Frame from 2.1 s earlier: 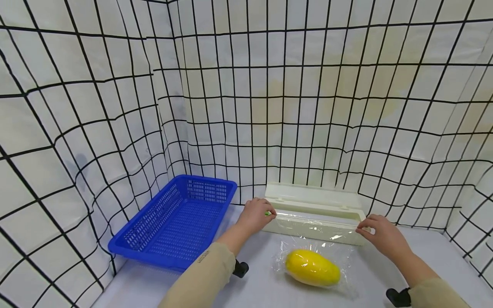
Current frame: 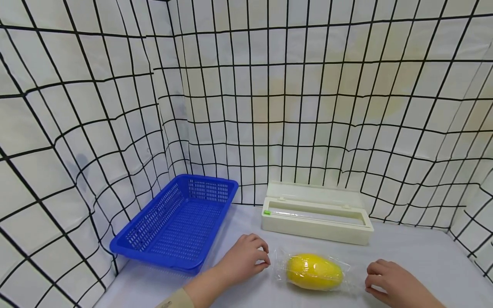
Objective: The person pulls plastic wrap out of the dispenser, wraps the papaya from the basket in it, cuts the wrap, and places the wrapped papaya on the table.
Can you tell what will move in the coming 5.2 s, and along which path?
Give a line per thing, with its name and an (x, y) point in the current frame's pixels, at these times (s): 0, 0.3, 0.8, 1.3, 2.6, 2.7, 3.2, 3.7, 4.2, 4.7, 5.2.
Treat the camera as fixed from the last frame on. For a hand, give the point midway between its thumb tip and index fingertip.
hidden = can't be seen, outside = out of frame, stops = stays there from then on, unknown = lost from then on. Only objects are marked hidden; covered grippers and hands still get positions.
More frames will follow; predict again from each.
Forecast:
left hand: (259, 263) (260, 263) (256, 250) (267, 278) (291, 258) (292, 257) (299, 250) (305, 251) (299, 250) (301, 304) outside
right hand: (354, 291) (350, 291) (352, 291) (346, 267) (303, 253) (304, 254) (312, 259) (316, 259) (320, 260) (323, 298) outside

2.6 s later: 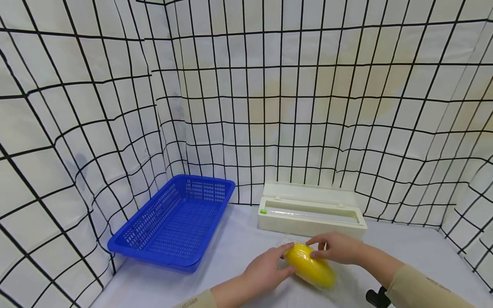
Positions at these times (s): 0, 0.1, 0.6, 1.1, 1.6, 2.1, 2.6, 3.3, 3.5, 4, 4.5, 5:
left hand: (286, 256) (287, 254) (294, 248) (300, 249) (294, 248) (296, 299) (300, 307) (303, 298) (303, 295) (300, 276) (299, 269) (300, 266)
right hand: (298, 251) (299, 252) (307, 256) (310, 257) (315, 257) (317, 294) (313, 306) (313, 290) (315, 288) (314, 281) (310, 280) (310, 271)

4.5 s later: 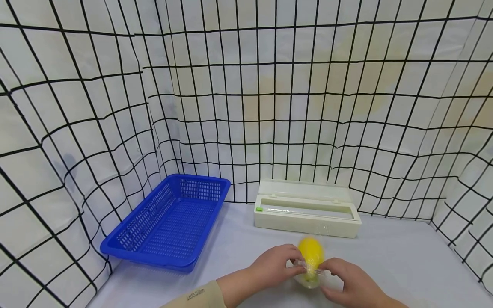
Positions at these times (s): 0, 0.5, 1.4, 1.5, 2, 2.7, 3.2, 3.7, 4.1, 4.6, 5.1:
left hand: (296, 266) (297, 263) (295, 257) (295, 257) (294, 256) (295, 257) (301, 264) (294, 261) (284, 254) (280, 244) (280, 249)
right hand: (307, 277) (306, 268) (310, 263) (310, 264) (311, 264) (312, 253) (305, 242) (306, 246) (312, 251) (316, 257) (318, 244)

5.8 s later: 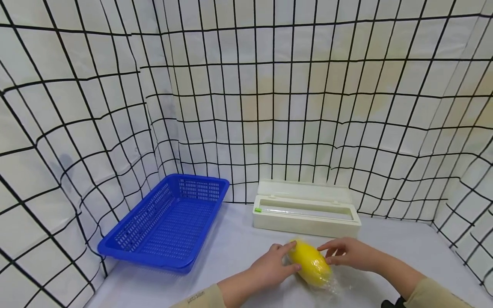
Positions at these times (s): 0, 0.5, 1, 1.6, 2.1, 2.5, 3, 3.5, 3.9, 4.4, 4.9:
left hand: (290, 253) (292, 252) (290, 251) (290, 287) (293, 288) (292, 287) (295, 281) (297, 274) (301, 277) (299, 274) (304, 265)
right hand: (310, 254) (305, 258) (308, 259) (311, 291) (305, 292) (309, 289) (305, 293) (309, 285) (307, 277) (311, 273) (310, 268)

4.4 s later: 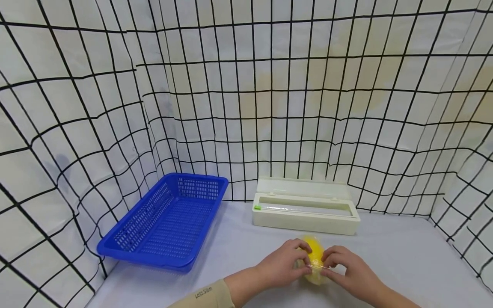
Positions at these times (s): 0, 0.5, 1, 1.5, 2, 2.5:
left hand: (300, 270) (304, 262) (304, 261) (304, 261) (299, 254) (283, 240)
right hand: (311, 270) (311, 264) (308, 257) (310, 251) (314, 259) (312, 250)

